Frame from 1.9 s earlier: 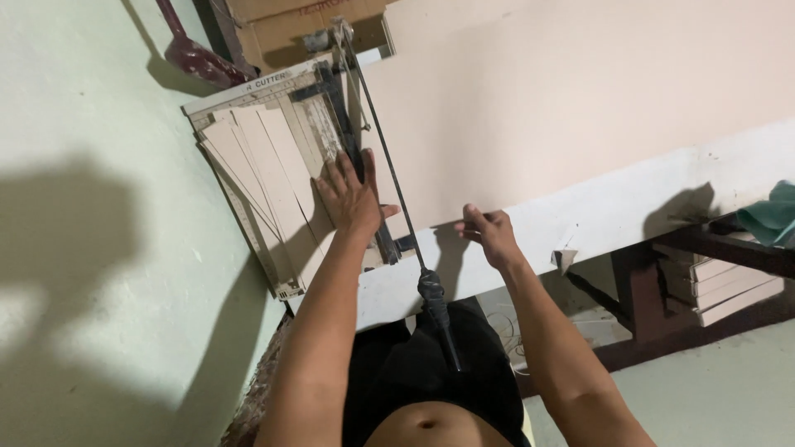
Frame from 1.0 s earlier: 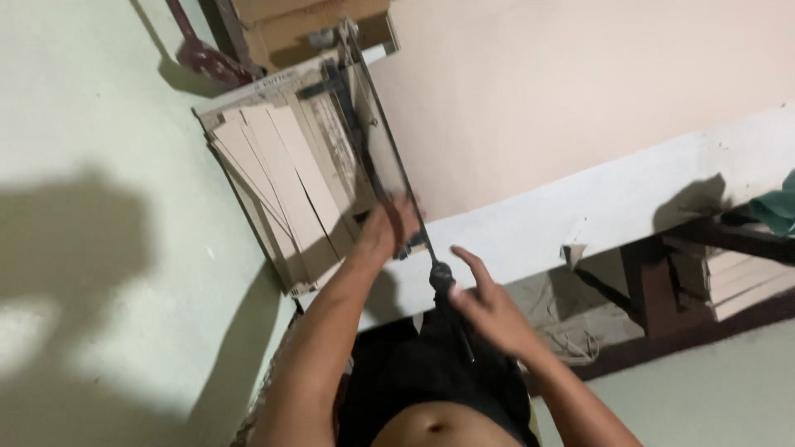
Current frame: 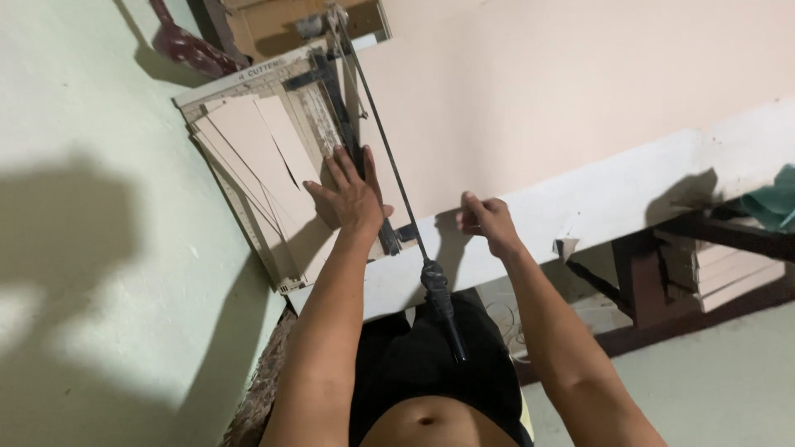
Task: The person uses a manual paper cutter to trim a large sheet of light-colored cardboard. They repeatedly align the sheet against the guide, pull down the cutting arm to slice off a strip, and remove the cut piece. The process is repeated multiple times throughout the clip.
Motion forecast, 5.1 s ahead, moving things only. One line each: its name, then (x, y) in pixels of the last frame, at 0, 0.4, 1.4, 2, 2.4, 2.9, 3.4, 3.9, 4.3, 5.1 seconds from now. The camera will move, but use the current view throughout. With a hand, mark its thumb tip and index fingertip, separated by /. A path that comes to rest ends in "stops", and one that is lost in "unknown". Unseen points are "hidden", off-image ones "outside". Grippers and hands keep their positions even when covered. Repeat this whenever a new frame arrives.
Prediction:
large beige cardboard sheet: (571, 97) (564, 95) (614, 85) (578, 105) (573, 93) (594, 93) (604, 103) (581, 124) (562, 94) (591, 79)
beige cardboard strip: hidden hidden (363, 158) (292, 151) (292, 151) (292, 151) hidden hidden hidden hidden
beige cardboard strip: hidden hidden hidden hidden hidden (377, 142) (307, 167) (295, 147) stops
left hand: (394, 212)/(367, 153) (384, 212)/(362, 154) (399, 250)/(389, 256) (394, 201)/(374, 152) (390, 213)/(366, 154) (398, 217)/(398, 171) (352, 278)/(349, 267) (369, 194)/(364, 170) (394, 210)/(369, 151) (389, 217)/(382, 186)
right hand: (466, 194)/(461, 209) (401, 319)/(428, 258) (487, 205)/(491, 206) (463, 207)/(461, 215) (447, 265)/(441, 240) (426, 313)/(452, 254) (500, 205)/(498, 213) (476, 224)/(482, 238) (452, 205)/(452, 226) (453, 267)/(452, 242)

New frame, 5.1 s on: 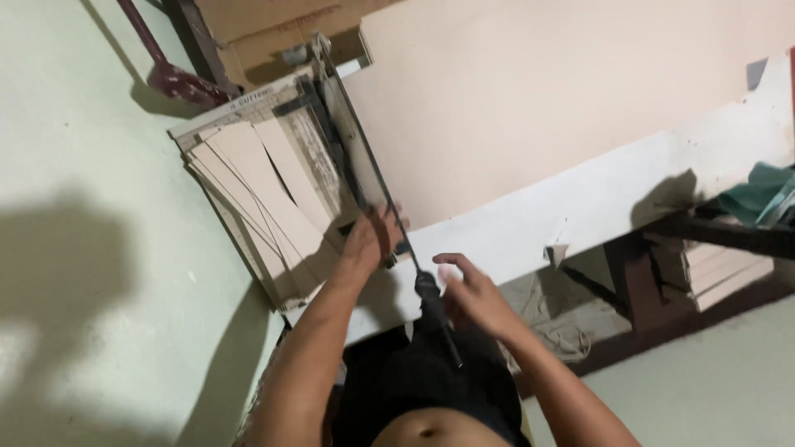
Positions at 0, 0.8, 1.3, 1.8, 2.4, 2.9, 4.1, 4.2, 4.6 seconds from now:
large beige cardboard sheet: (553, 99) (528, 122) (535, 114) (535, 114) (535, 114) (523, 157) (523, 145) (523, 145) (535, 164)
beige cardboard strip: (361, 161) (287, 180) (287, 180) (287, 180) hidden hidden hidden hidden hidden
beige cardboard strip: hidden hidden (363, 164) (360, 176) (280, 201) (283, 185) (283, 185) (283, 185) hidden
beige cardboard strip: hidden hidden hidden hidden hidden hidden (363, 176) (362, 176) (275, 197)
left hand: (378, 236)/(369, 207) (392, 228)/(364, 188) (385, 233)/(358, 181) (399, 269)/(403, 247) (334, 276)/(337, 283) (355, 251)/(357, 231) (371, 230)/(364, 184) (352, 204)/(357, 191) (322, 283)/(323, 285)
right hand: (439, 280)/(438, 257) (447, 219)/(443, 229) (418, 308)/(425, 268) (439, 275)/(425, 258) (430, 258)/(421, 246) (459, 244)/(461, 256) (404, 335)/(431, 283) (422, 308)/(430, 273) (470, 232)/(473, 237)

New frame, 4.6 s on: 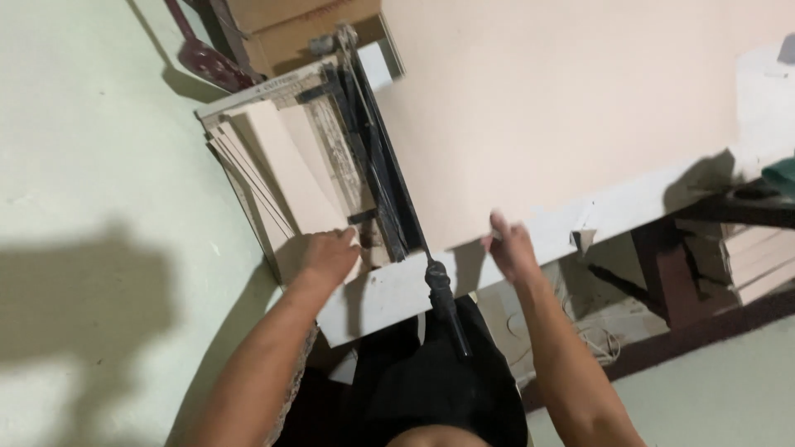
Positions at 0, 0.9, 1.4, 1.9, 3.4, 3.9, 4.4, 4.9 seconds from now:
large beige cardboard sheet: (562, 130) (527, 111) (541, 109) (548, 143) (539, 123) (515, 130) (513, 115) (525, 124)
beige cardboard strip: hidden hidden (384, 151) (317, 168) hidden hidden hidden hidden
beige cardboard strip: hidden hidden hidden hidden (365, 170) (308, 154) (308, 154) hidden
left hand: (341, 259)/(342, 261) (397, 218)/(374, 158) (400, 223)/(407, 175) (361, 253)/(359, 249) (400, 251)/(392, 262) (404, 206)/(387, 161) (393, 218)/(373, 159) (389, 206)/(403, 197)
right hand: (492, 209)/(495, 216) (409, 301)/(438, 250) (432, 300)/(461, 246) (495, 215)/(497, 231) (503, 197)/(504, 209) (468, 215)/(465, 220) (419, 302)/(437, 258) (462, 259)/(451, 250)

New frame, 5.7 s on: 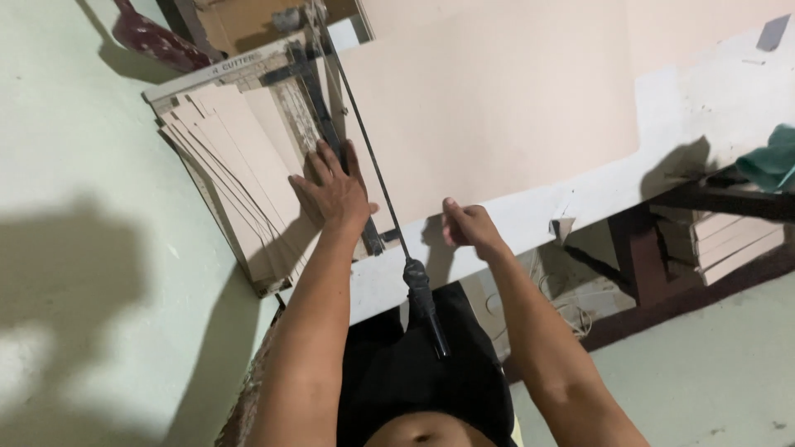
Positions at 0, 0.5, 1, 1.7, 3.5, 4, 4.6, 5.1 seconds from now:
large beige cardboard sheet: (491, 112) (493, 100) (493, 100) (469, 109) hidden (500, 103) (483, 117) (469, 113)
paper cutter blade arm with black handle: (386, 199) (382, 182) (387, 197) stops
beige cardboard strip: hidden (355, 137) (340, 155) (277, 141) hidden hidden hidden hidden
left hand: (377, 206)/(349, 149) (371, 207)/(341, 143) (378, 247)/(378, 251) (376, 206)/(348, 152) (320, 225)/(279, 183) (321, 229)/(280, 184) (368, 189)/(353, 141) (372, 206)/(349, 144)
right hand: (445, 195)/(439, 222) (413, 282)/(412, 239) (461, 198)/(467, 202) (441, 201)/(439, 223) unknown

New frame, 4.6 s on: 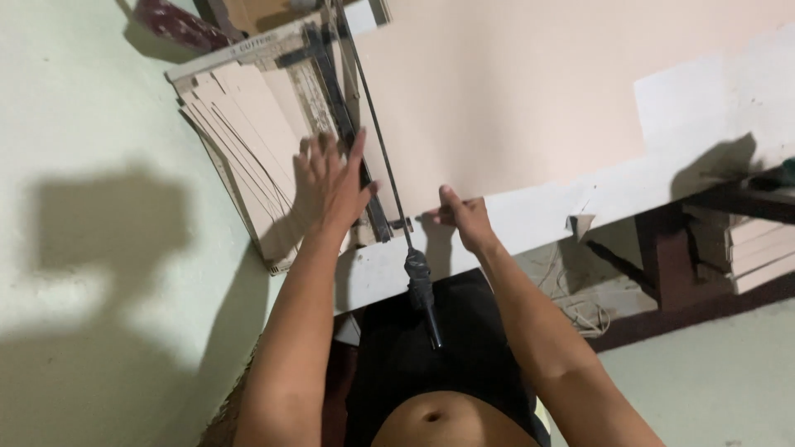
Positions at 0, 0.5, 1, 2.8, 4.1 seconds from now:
large beige cardboard sheet: (499, 106) (482, 101) (488, 89) (480, 97) (469, 96)
left hand: (374, 176)/(360, 127) (379, 193)/(359, 129) (340, 152)/(363, 145) (376, 227)/(372, 238) (354, 161)/(354, 144)
right hand: (445, 192)/(445, 198) (409, 263)/(424, 217) (416, 295)/(445, 236) (484, 175)/(477, 192) (415, 298)/(445, 240)

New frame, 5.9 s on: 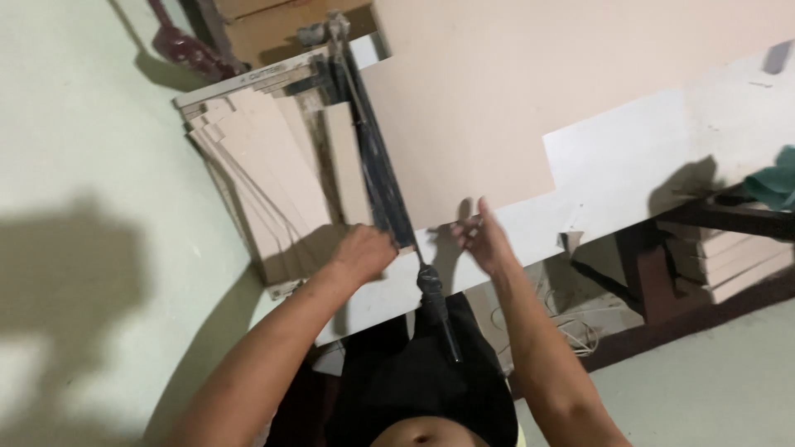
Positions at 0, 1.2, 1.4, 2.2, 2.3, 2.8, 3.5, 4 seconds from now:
large beige cardboard sheet: (457, 134) (445, 125) (445, 125) (428, 131) (425, 131) (432, 128) (421, 146) (416, 136)
beige cardboard strip: hidden (378, 145) (365, 150) (289, 148) (289, 148) hidden hidden hidden
left hand: (385, 244)/(379, 254) (400, 215)/(370, 146) (364, 191)/(379, 181) (387, 208)/(362, 148) (387, 210)/(362, 147) (388, 211)/(370, 154) (368, 201)/(368, 171) (389, 210)/(365, 152)
right hand: (472, 207)/(473, 214) (421, 294)/(442, 245) (449, 264)/(437, 257) (433, 213)/(435, 242) (423, 224)/(432, 249) (420, 293)/(438, 260) (435, 221)/(430, 234) (402, 305)/(433, 254)

